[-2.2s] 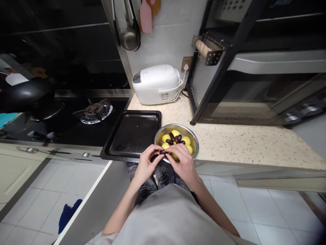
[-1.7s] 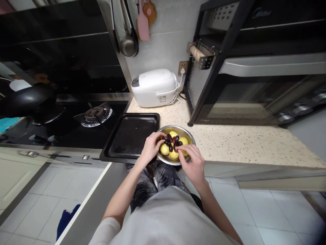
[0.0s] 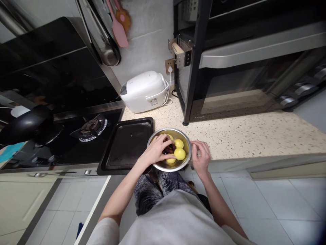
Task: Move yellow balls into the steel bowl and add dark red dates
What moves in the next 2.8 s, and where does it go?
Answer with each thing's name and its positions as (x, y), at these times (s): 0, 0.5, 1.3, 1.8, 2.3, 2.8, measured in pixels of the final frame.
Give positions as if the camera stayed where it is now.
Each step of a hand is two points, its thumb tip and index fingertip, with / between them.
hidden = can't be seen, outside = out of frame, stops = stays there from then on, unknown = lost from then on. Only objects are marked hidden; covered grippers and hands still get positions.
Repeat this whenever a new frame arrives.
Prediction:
bunch of dark red dates: (169, 148) (169, 149) (163, 142) (118, 150) (118, 155) hidden
dark red date: hidden hidden hidden (165, 153) (165, 150) (133, 158)
left hand: (177, 159)/(174, 144) (173, 155)/(175, 147) (169, 146)/(169, 141) (124, 149)/(122, 147) (122, 154)/(121, 151) (121, 154)/(121, 148)
right hand: (194, 146)/(190, 144) (195, 145)/(190, 145) (194, 145)/(190, 145) (189, 145)/(185, 144) (166, 151)/(165, 149) (137, 160)/(132, 160)

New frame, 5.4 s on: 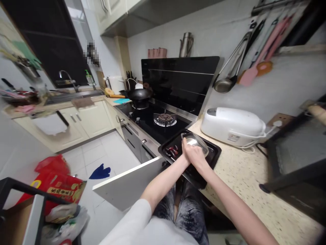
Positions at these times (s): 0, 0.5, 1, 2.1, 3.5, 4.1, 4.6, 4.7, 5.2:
steel bowl: (196, 144) (204, 141) (225, 151) (236, 196) (242, 190) stops
yellow ball: hidden (189, 143) (188, 144) (236, 179) (244, 189) (244, 191) (245, 194) (246, 193) (251, 193)
yellow ball: hidden (193, 162) (193, 162) (193, 162) (193, 162) (194, 162) (194, 162) (196, 162) (220, 171)
right hand: (187, 148)/(184, 139) (202, 147)/(200, 138) (242, 158)/(244, 151) (266, 207)/(266, 204) (242, 192)/(242, 184) (243, 196)/(242, 186) (241, 197)/(238, 189) (243, 197)/(240, 187) (243, 194)/(238, 181)

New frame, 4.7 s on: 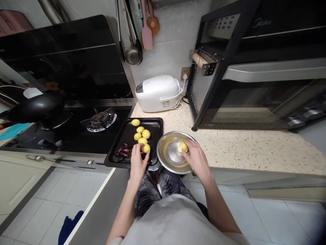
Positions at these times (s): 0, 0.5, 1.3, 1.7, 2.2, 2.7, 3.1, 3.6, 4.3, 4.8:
yellow ball: (146, 148) (161, 146) (175, 143) stops
yellow ball: (143, 141) (143, 141) (143, 141) (143, 141) (143, 141) (143, 141) (143, 141) (143, 141) (144, 142) (154, 144)
dark red date: hidden hidden hidden hidden (144, 157) (141, 154) (158, 156) (153, 154) hidden hidden
left hand: (148, 150)/(146, 146) (163, 150)/(162, 144) (160, 156)/(163, 150) (148, 159)/(147, 150) (146, 158)/(148, 155) (148, 152)/(148, 151) (161, 157)/(161, 156) (154, 156)/(155, 152) (142, 147)/(146, 138) (156, 148)/(156, 139)
right hand: (184, 149)/(181, 142) (182, 149)/(177, 141) (175, 146)/(172, 140) (175, 145)/(172, 141) (176, 144)/(173, 140) (179, 146)/(175, 144) (164, 158)/(160, 157) (165, 158)/(162, 156) (185, 149)/(182, 148) (186, 149)/(183, 148)

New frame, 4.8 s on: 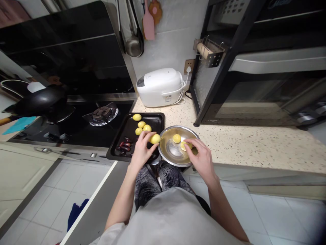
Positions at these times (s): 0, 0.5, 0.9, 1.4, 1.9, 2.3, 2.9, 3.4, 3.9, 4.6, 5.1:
yellow ball: (155, 139) (170, 143) stops
yellow ball: (147, 129) (147, 129) (147, 129) (149, 130) (151, 132) (152, 132) (173, 147) (174, 151) stops
yellow ball: (139, 131) (139, 131) (139, 131) (139, 131) (139, 131) (139, 131) (139, 131) (139, 131) (139, 131) (140, 131) (167, 142)
left hand: (157, 142)/(157, 134) (168, 144)/(172, 143) (170, 145)/(172, 141) (158, 134)/(160, 128) (150, 134)/(151, 128) (154, 135)/(153, 129) (175, 153)/(177, 145) (174, 155)/(176, 150) (160, 140)/(162, 137) (141, 134)/(141, 129) (169, 147)/(169, 140)
right hand: (186, 144)/(183, 143) (188, 146)/(186, 145) (187, 146)/(185, 145) (188, 147)/(186, 145) (187, 147)/(185, 146) (188, 147)/(185, 146) (176, 151)/(175, 145) (177, 153)/(175, 150) (178, 152)/(175, 150) (179, 152)/(176, 150) (180, 150)/(175, 145)

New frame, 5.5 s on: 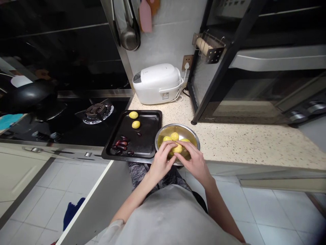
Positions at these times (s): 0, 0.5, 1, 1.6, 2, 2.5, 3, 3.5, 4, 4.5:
yellow ball: (136, 125) (136, 125) (136, 125) (136, 125) (137, 127) (160, 132) (181, 142) (183, 136) (183, 132) (178, 133)
left hand: (177, 154)/(179, 146) (175, 156)/(178, 153) (173, 156)/(176, 153) (141, 133)/(141, 123) (137, 131)/(139, 125) (161, 135)/(160, 129) (181, 146)/(183, 137) (175, 140)/(179, 133) (172, 139)/(173, 132) (173, 138)/(174, 133)
right hand: (177, 152)/(176, 143) (182, 153)/(179, 147) (182, 154)/(178, 149) (186, 146)/(185, 146) (189, 146)/(187, 146) (185, 146)/(182, 143) (180, 144)/(180, 137) (182, 139)/(182, 133) (182, 134)/(181, 129) (179, 134)/(176, 129)

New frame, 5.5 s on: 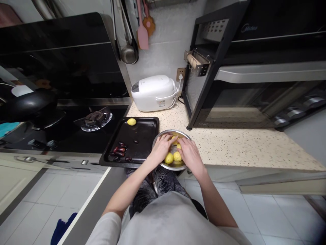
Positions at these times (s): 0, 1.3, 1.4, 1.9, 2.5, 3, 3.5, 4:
yellow ball: (131, 122) (133, 126) (137, 125) (167, 145) (173, 149) (174, 149) (171, 148) (171, 148)
left hand: (171, 144)/(178, 138) (134, 129)/(134, 123) (139, 130)/(138, 123) (169, 150)/(174, 141) (172, 151)/(175, 145) (172, 150)/(175, 147) (133, 154)/(123, 138) (128, 148)/(125, 146)
right hand: (180, 147)/(175, 140) (178, 153)/(174, 147) (177, 153)/(173, 147) (178, 153)/(174, 146) (179, 153)/(174, 146) (177, 154)/(173, 148) stops

